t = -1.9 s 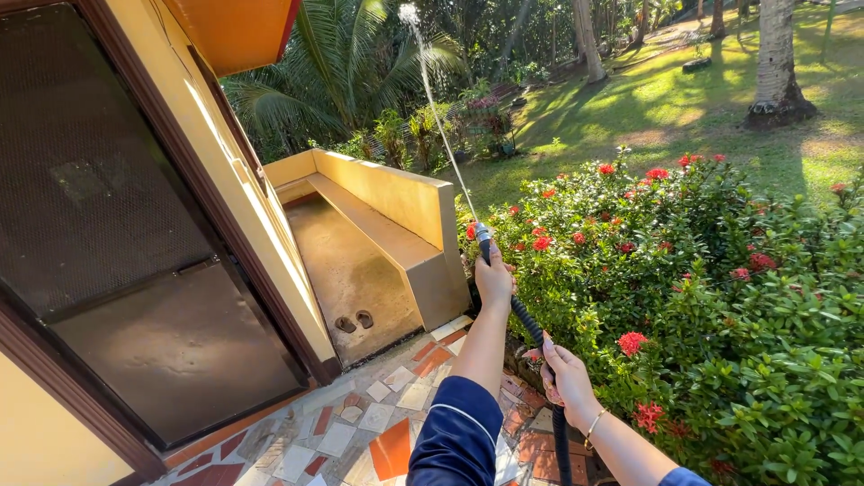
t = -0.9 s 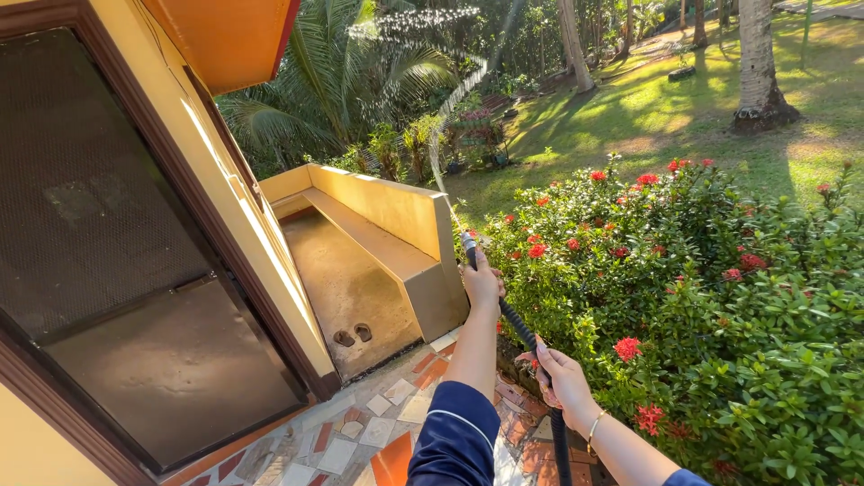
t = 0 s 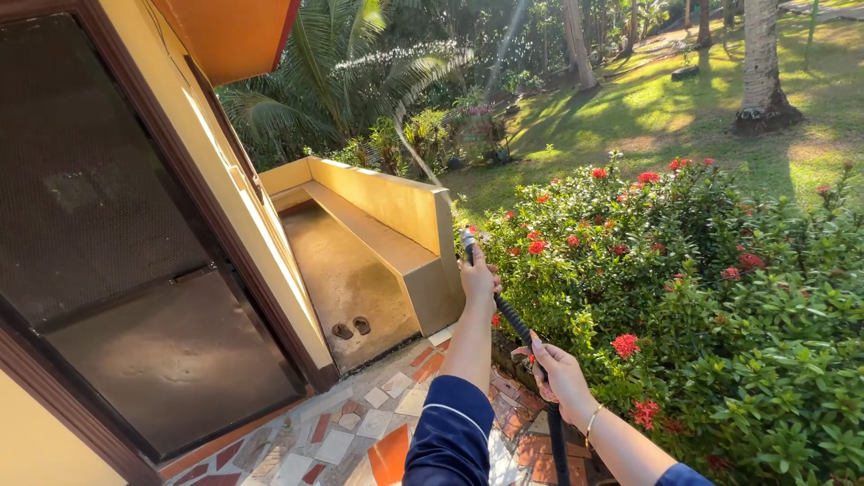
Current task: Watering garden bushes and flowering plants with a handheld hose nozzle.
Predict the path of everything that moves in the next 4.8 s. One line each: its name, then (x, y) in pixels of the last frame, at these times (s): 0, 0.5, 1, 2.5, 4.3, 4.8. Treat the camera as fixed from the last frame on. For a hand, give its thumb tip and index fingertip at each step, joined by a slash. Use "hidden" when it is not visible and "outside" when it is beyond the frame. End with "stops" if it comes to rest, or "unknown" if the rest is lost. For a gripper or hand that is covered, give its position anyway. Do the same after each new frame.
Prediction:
black garden hose with metal nozzle: (513, 319) (520, 316) (524, 318) (477, 301) (412, 279) (426, 269)
left hand: (477, 245)/(486, 256) (481, 238)/(491, 244) (490, 235)/(497, 244) (461, 220)/(465, 231) (401, 195)/(394, 198) (420, 197)/(413, 200)
right hand: (538, 339)/(518, 351) (532, 364)/(517, 372) (541, 365)/(522, 377) (526, 415)/(528, 396) unknown

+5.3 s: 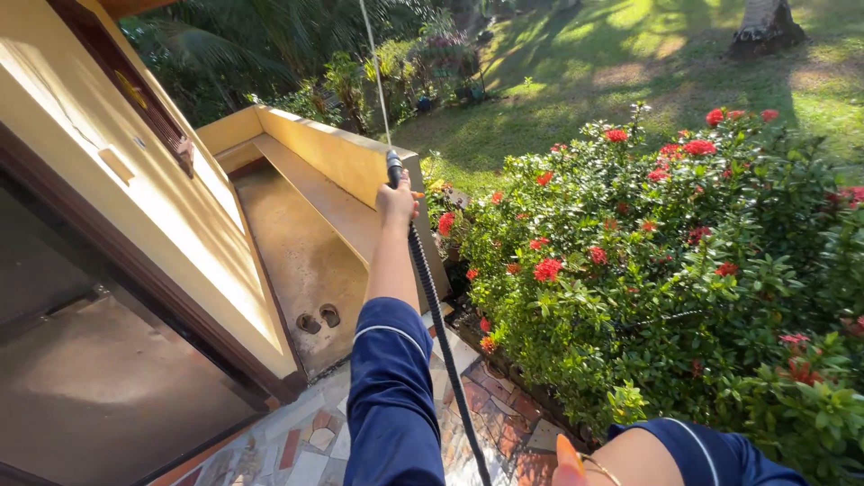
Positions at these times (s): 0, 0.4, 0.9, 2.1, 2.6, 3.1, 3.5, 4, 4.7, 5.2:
black garden hose with metal nozzle: (419, 257) (451, 253) (462, 270) (459, 293) (463, 331) (478, 428) outside outside outside outside
left hand: (404, 178)/(402, 189) (428, 158)/(428, 176) (440, 188)/(445, 209) (423, 192)/(423, 207) (440, 244)/(445, 260) (473, 340)/(474, 357) (495, 439)/(507, 461) outside outside outside
right hand: outside (463, 198)/(458, 208) (458, 219)/(449, 253) (452, 228)/(438, 259) (474, 315)/(454, 342) (475, 467)/(473, 464) outside outside outside outside

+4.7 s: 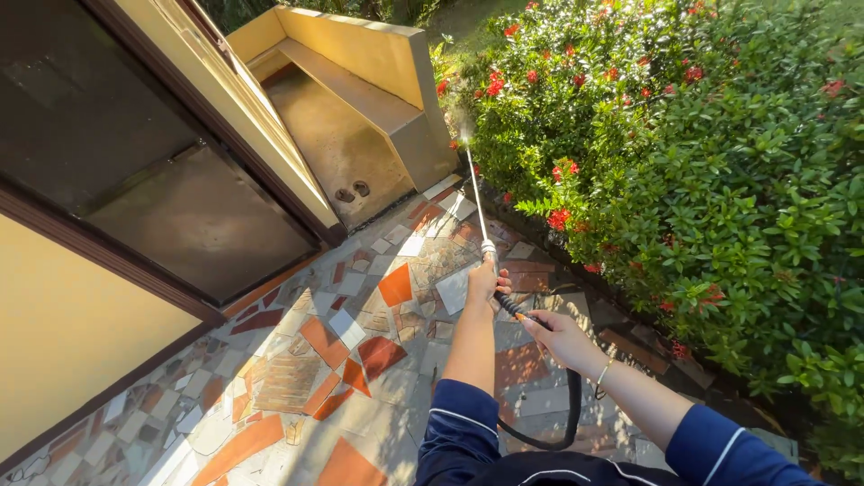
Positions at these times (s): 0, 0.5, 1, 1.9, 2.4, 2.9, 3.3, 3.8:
black garden hose with metal nozzle: (508, 304) (491, 299) (486, 287) (499, 276) (512, 273) (514, 269) stops
left hand: (486, 253)/(496, 263) (472, 245)/(481, 256) (463, 224)/(473, 237) (479, 209)/(488, 214) (488, 202)/(492, 201) (490, 203)/(493, 202) (489, 202)/(491, 202) (490, 215)/(504, 219)
right hand: (527, 322)/(526, 317) (509, 316)/(506, 313) (497, 304)/(497, 299) (511, 294)/(507, 284) (518, 289)/(516, 281) (525, 288)/(523, 280) stops

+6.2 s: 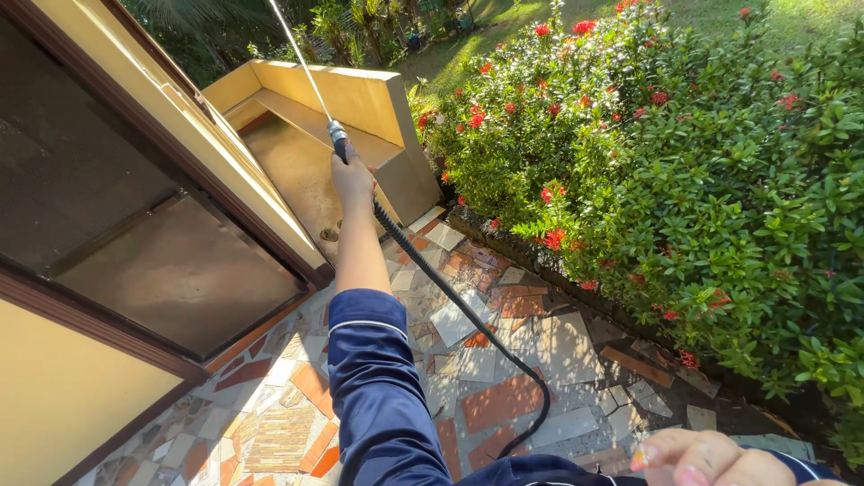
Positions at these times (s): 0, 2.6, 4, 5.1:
black garden hose with metal nozzle: (387, 224) (362, 216) (372, 219) (380, 207)
left hand: (346, 145)/(354, 152) (323, 143)/(332, 156) (330, 145)/(339, 157) (342, 141)/(351, 153)
right hand: outside (688, 438)/(674, 446) (490, 322)/(474, 284) (381, 228)/(387, 246)

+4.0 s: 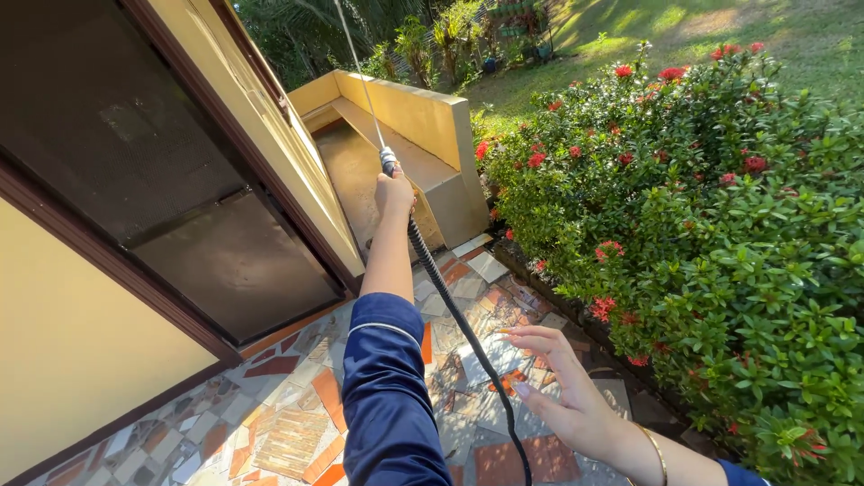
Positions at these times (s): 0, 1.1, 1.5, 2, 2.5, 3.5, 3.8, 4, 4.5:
black garden hose with metal nozzle: (419, 246) (429, 237) (429, 234) (431, 233) stops
left hand: (393, 168)/(399, 181) (405, 166)/(411, 178) (403, 167)/(411, 178) (405, 169)/(412, 180) (405, 169)/(413, 181) (404, 168)/(421, 183) stops
right hand: (520, 389)/(510, 345) (426, 258)/(428, 277) (439, 260)/(438, 275) (445, 260)/(452, 265) (446, 259)/(444, 275) (445, 255)/(442, 271) stops

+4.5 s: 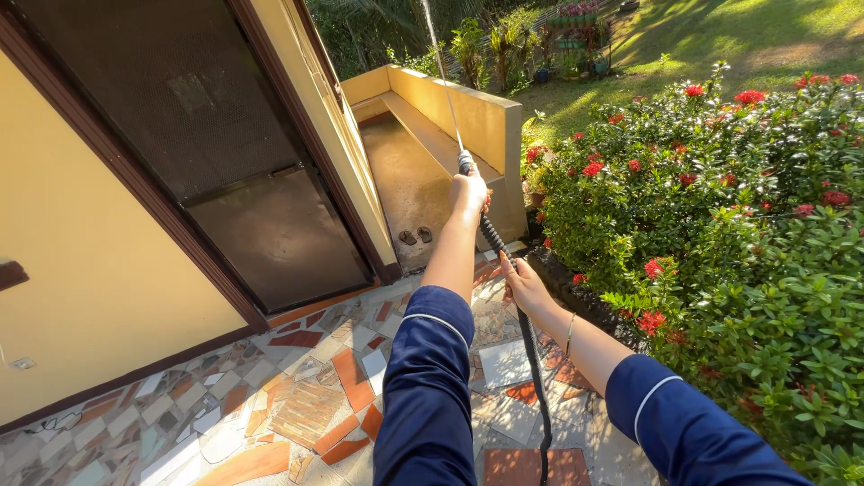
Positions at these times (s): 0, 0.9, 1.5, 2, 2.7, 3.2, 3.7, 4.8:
left hand: (470, 169)/(482, 187) (474, 172)/(478, 187) (471, 174)/(474, 187) (472, 174)/(474, 188) (465, 174)/(469, 186) (466, 173)/(467, 185) (466, 173)/(452, 176) (474, 172)/(462, 180)

